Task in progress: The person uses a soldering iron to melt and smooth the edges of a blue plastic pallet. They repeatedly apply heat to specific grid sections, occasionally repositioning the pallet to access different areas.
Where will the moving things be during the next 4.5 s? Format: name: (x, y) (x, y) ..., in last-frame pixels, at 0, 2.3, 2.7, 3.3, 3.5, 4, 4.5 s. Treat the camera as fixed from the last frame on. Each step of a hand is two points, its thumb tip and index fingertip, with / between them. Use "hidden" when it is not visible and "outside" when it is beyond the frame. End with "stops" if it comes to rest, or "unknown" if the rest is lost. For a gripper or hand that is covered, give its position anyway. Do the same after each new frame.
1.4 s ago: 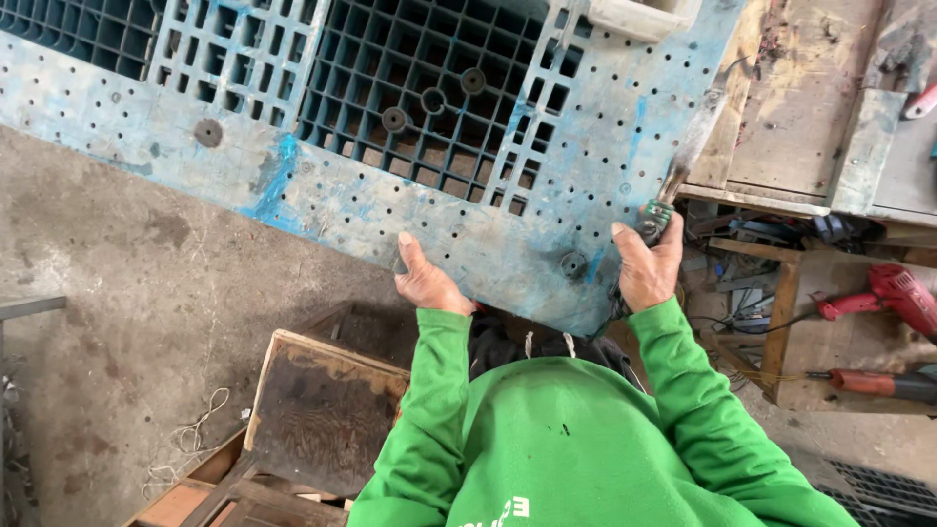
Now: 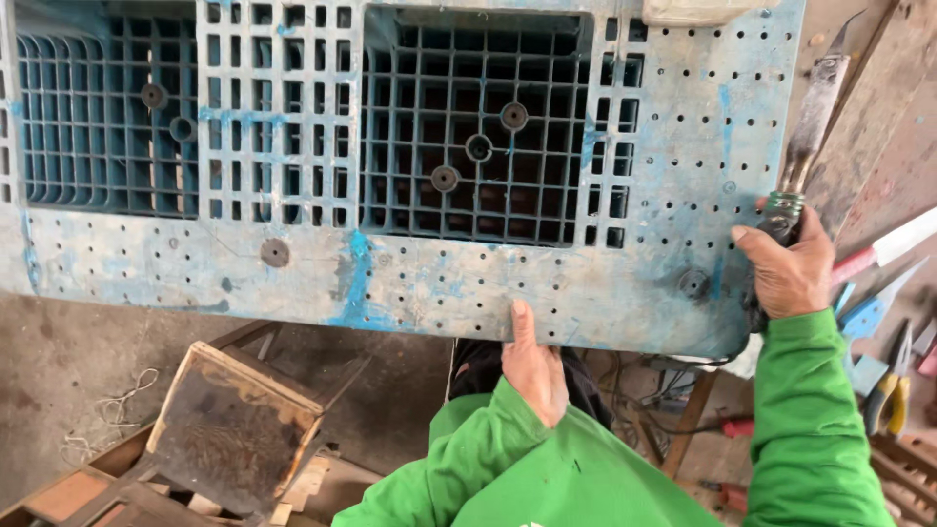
blue plastic pallet: (403, 161) hidden hidden hidden (167, 216) (199, 174) (206, 156)
soldering iron with green and black handle: (791, 193) (352, 374) (352, 363) (365, 353) (372, 350) (373, 349) (380, 348)
right hand: (742, 231)/(765, 207) (348, 403)/(367, 382) (344, 383)/(363, 370) (361, 367)/(371, 375) (367, 369)/(378, 375) (361, 370)/(381, 365) (368, 365)/(379, 365)

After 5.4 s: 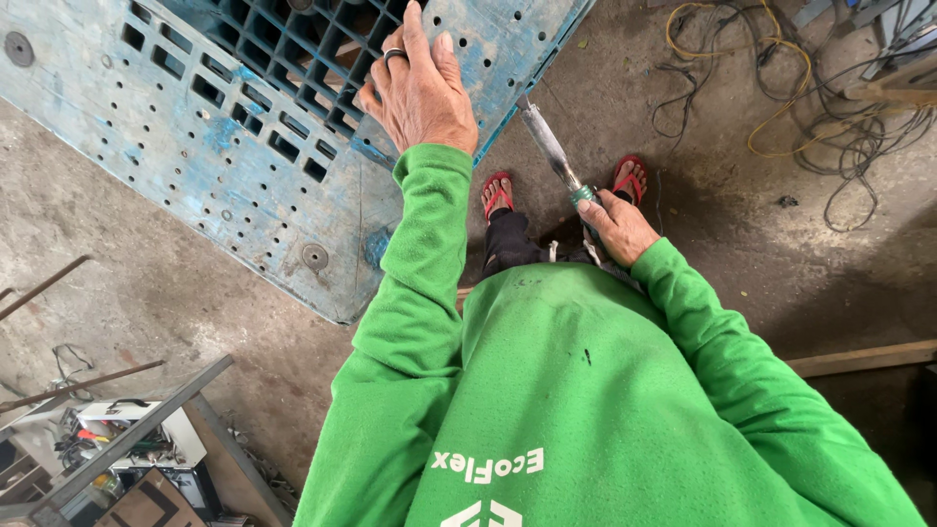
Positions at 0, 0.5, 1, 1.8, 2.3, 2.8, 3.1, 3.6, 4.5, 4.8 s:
blue plastic pallet: (278, 110) (259, 96) (259, 78) (258, 83) (278, 115) stops
soldering iron with green and black handle: (577, 187) (573, 187) (571, 187) (573, 192) (569, 204) (565, 203) (561, 205) (557, 201) (562, 205) (553, 200)
left hand: (445, 41)/(409, 1) (447, 39)/(411, 0) (457, 36)/outside (464, 33)/outside (499, 118)/(480, 74) (519, 211)/(527, 212) (559, 220)/(569, 231) (560, 215)/(569, 218) (567, 215)/(572, 217) (557, 208)/(563, 209)
right hand: (583, 203)/(588, 213) (578, 203)/(593, 213) (572, 204)/(590, 210) (574, 213)/(587, 220) (571, 216)/(587, 222) (568, 222)/(584, 229) (566, 221)/(583, 226) (562, 228)/(583, 226) (561, 228)/(580, 231) (555, 251)/(574, 202)

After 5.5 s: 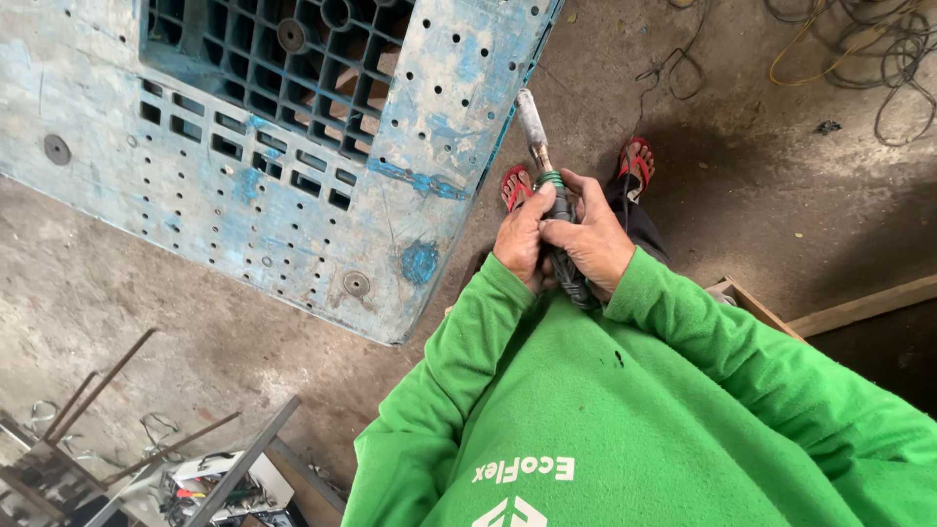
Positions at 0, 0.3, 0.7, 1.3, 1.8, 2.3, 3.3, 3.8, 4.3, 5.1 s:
soldering iron with green and black handle: (549, 180) (541, 177) (533, 179) (554, 188) (563, 193) (561, 193) (548, 198) (544, 202) (568, 198) (564, 209)
left hand: (541, 187)/(567, 203) (532, 186)/(550, 201) (521, 186)/(541, 192) (545, 196)/(583, 199) (557, 203)/(605, 202) (553, 205)/(593, 200) (540, 208)/(559, 210) (536, 208)/(557, 211) (562, 209)/(592, 204) (557, 217)/(585, 222)
right hand: (544, 225)/(559, 174) (535, 229)/(556, 173) (517, 219)/(547, 163) (552, 236)/(565, 180) (572, 243)/(578, 178) (565, 243)/(575, 180) (544, 245)/(564, 193) (540, 245)/(561, 196) (571, 245)/(583, 184) (563, 256)/(582, 198)

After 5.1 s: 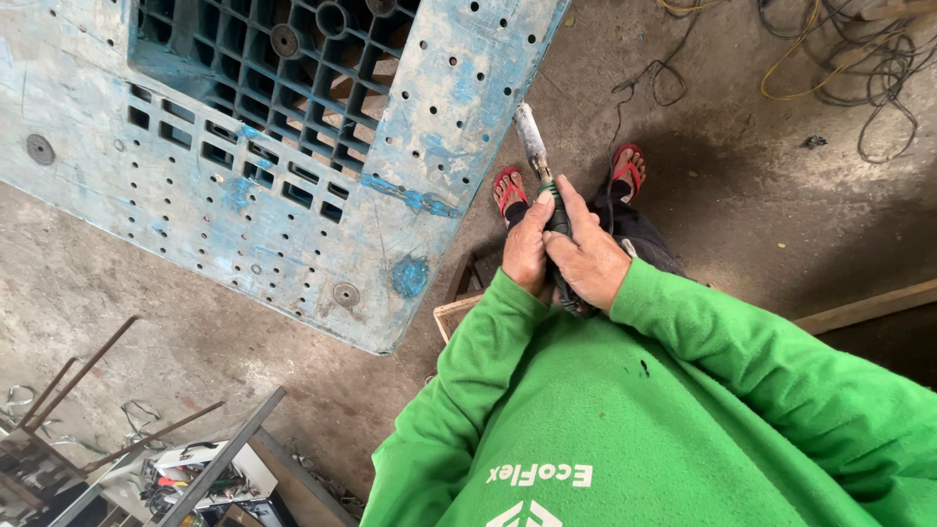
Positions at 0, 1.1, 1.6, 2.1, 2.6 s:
soldering iron with green and black handle: (548, 189) (519, 192) (531, 195) (517, 181) (526, 187)
left hand: (541, 198)/(571, 201) (509, 193)/(531, 205) (523, 206)/(546, 214) (511, 192)/(541, 198) (522, 193)/(556, 198)
right hand: (549, 237)/(566, 177) (514, 232)/(538, 185) (529, 246)/(542, 188) (519, 230)/(533, 171) (535, 238)/(542, 179)

